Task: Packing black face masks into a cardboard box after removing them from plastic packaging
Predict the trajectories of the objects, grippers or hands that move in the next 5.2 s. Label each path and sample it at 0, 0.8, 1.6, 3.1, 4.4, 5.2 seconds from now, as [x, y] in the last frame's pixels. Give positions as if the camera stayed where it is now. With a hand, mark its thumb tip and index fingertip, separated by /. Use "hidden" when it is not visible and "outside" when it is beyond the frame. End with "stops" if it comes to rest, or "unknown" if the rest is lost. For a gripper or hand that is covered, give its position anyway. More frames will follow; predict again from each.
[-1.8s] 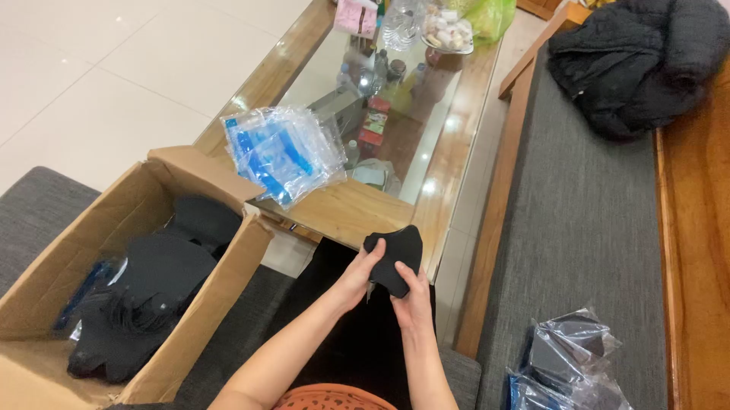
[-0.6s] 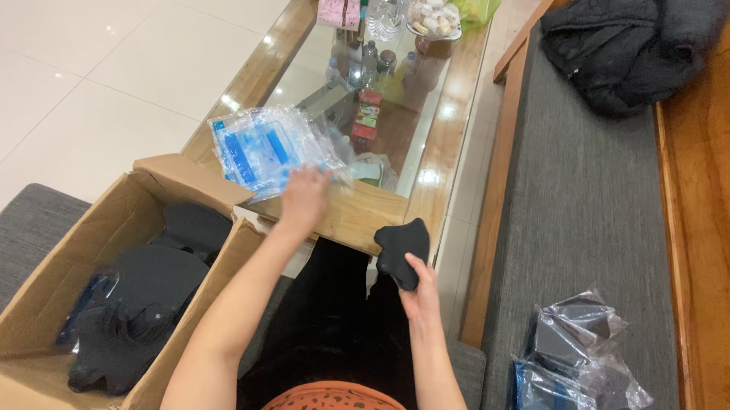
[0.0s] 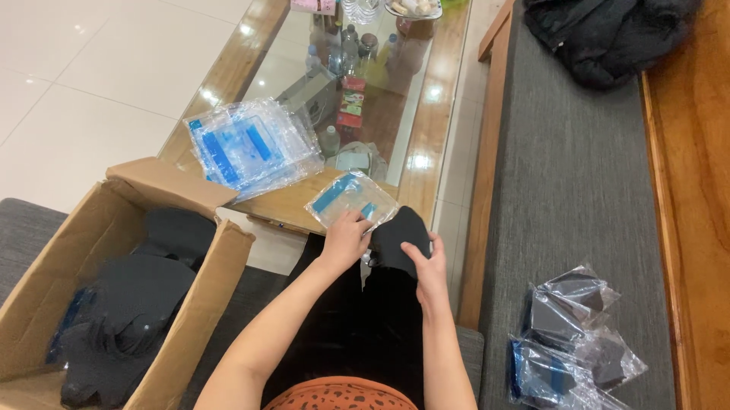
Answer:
stack of black face masks: [400, 239] [399, 238] [392, 248] [389, 230] [508, 352] outside
clear plastic bag with blue print: [351, 203] [367, 215] [372, 226] [387, 227] [527, 356] outside
left hand: [370, 233]/[370, 230] [383, 242]/[382, 240] [372, 247]/[365, 233] [365, 243]/[356, 201] [371, 289]/[377, 279] [361, 291]/[367, 280]
right hand: [401, 244]/[418, 235] [392, 239]/[405, 229] [393, 256]/[403, 236] [388, 248]/[415, 213] [510, 360]/[523, 360] outside

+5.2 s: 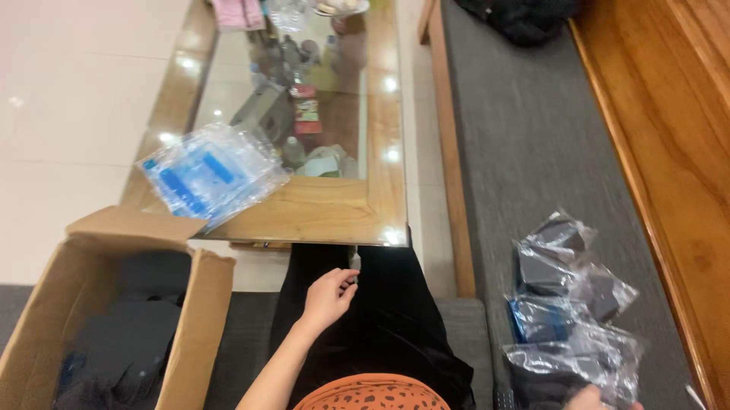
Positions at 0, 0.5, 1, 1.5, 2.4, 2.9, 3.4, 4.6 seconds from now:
stack of black face masks: [125, 333] [125, 333] [125, 333] [134, 343] [133, 345] [21, 325] [346, 223] [336, 233]
left hand: [355, 287]/[359, 275] [288, 309]/[288, 278] [80, 340]/[57, 328] [125, 335]/[88, 326] [130, 342]/[94, 322] [29, 327]/outside [350, 232]/[342, 206] [349, 244]/[330, 228]
right hand: [610, 372]/[636, 388] [374, 285]/[370, 281] [356, 288]/[350, 286] [358, 288]/[351, 285] [358, 288]/[350, 286] [357, 287]/[350, 287] [356, 233]/[360, 199] [354, 238]/[363, 219]

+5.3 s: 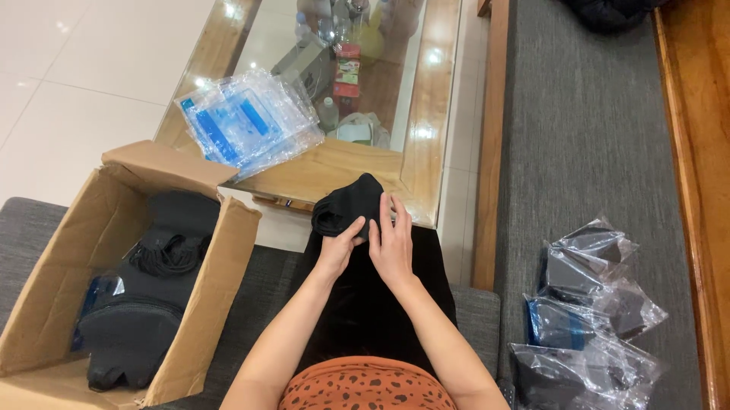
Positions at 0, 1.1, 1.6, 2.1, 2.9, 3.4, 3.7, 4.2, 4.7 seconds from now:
black face mask: hidden hidden hidden hidden hidden [362, 197] [376, 196] [412, 192] [411, 189]
right hand: [373, 221]/[384, 193] [431, 194]/[432, 195] [426, 198]/[434, 192] [423, 198]/[430, 190] [373, 201]/[371, 196] [372, 221]/[370, 215] [397, 212]/[400, 206] [426, 210]/[432, 205] [424, 207]/[431, 198]

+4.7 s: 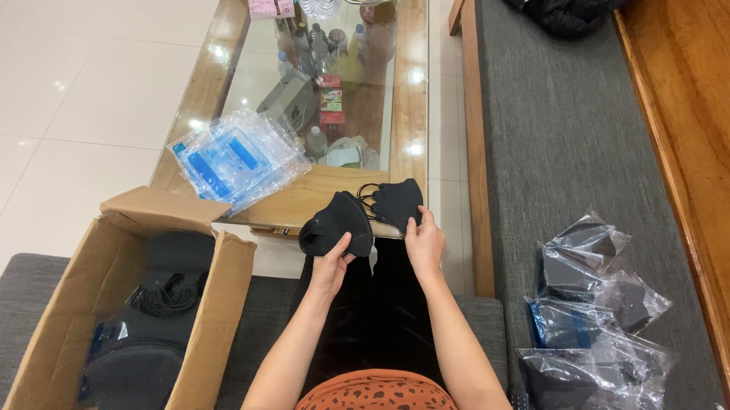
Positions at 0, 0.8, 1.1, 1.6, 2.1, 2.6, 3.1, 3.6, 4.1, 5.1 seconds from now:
stack of black face masks: [336, 228] [342, 228] [343, 231] [344, 238] [339, 233] [339, 234] [338, 229] [341, 227] [348, 237] [340, 230]
black face mask: hidden hidden hidden hidden [360, 219] [365, 219] [403, 206] [402, 204] [409, 203] [409, 203]
left hand: [348, 236]/[336, 220] [358, 242]/[340, 222] [363, 245]/[345, 227] [374, 248]/[360, 233] [367, 243]/[348, 230] [360, 242]/[343, 224] [352, 239]/[338, 224] [353, 239]/[340, 222] [372, 248]/[350, 227] [358, 240]/[342, 224]
right hand: [413, 220]/[419, 210] [369, 235]/[380, 214] [368, 225]/[377, 202] [368, 222]/[368, 214] [367, 238]/[366, 229] [383, 227]/[386, 221] [415, 217]/[427, 209] [412, 219]/[426, 204] [368, 218]/[373, 196] [368, 240]/[366, 234]

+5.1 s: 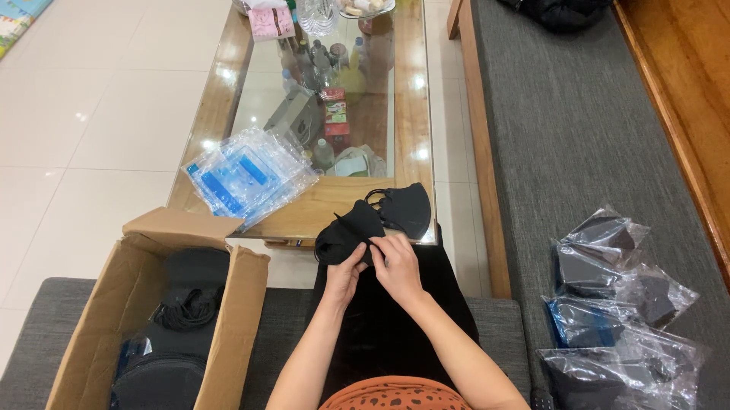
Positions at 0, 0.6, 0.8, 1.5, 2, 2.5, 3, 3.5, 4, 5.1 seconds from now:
stack of black face masks: [346, 237] [341, 234] [342, 234] [346, 235] [352, 237] [359, 244] [356, 246] [346, 238] [339, 235] [349, 238]
black face mask: [362, 223] [399, 202] [405, 207] [406, 208] [410, 205] [410, 205] [410, 205] [410, 205] hidden hidden
black face mask: hidden hidden hidden hidden hidden hidden hidden [360, 226] [400, 204] [407, 206]
left hand: [365, 246]/[348, 231] [357, 245]/[347, 234] [356, 245]/[344, 233] [360, 247]/[348, 232] [367, 248]/[352, 232] [380, 258]/[361, 238] [381, 256]/[370, 241] [368, 251]/[356, 237] [355, 247]/[345, 235] [364, 250]/[348, 232]
right hand: [373, 245]/[370, 239] [412, 224]/[412, 220] [419, 224]/[424, 218] [418, 225]/[423, 213] [379, 239]/[387, 218] [377, 232]/[383, 204] [374, 230]/[374, 226] [374, 242]/[374, 237] [414, 226]/[413, 224] [399, 229]/[406, 216]

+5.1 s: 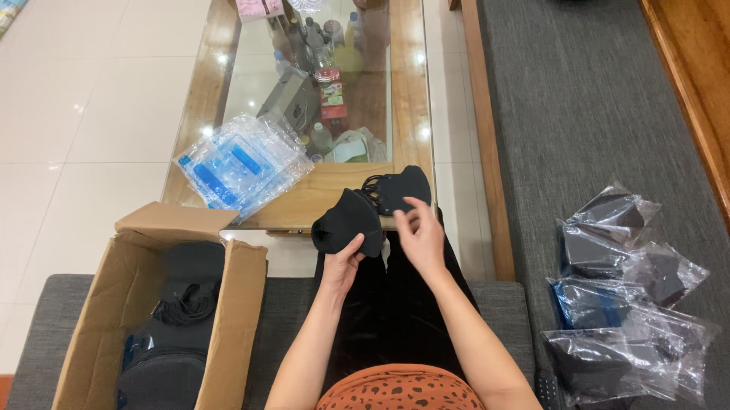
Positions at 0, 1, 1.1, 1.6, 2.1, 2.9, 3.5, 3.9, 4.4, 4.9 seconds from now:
stack of black face masks: [348, 224] [355, 236] [355, 236] [344, 227] [343, 230] [341, 225] [342, 226] [346, 225] [352, 229] [361, 237]
black face mask: hidden hidden hidden [358, 214] [361, 218] [403, 192] stops
left hand: [363, 236]/[347, 218] [381, 249]/[365, 227] [381, 248]/[365, 227] [365, 234]/[352, 221] [363, 237]/[351, 223] [355, 236]/[344, 224] [357, 236]/[344, 220] [360, 236]/[344, 218] [370, 238]/[349, 221] [382, 250]/[361, 229]
right hand: [398, 215]/[406, 201] [376, 218]/[373, 214] [376, 219]/[374, 213] [368, 236]/[367, 228] [385, 221]/[383, 216] [417, 210]/[424, 203] [416, 211]/[424, 198] [415, 210]/[424, 197] [376, 231]/[389, 203] [380, 228]/[389, 196]

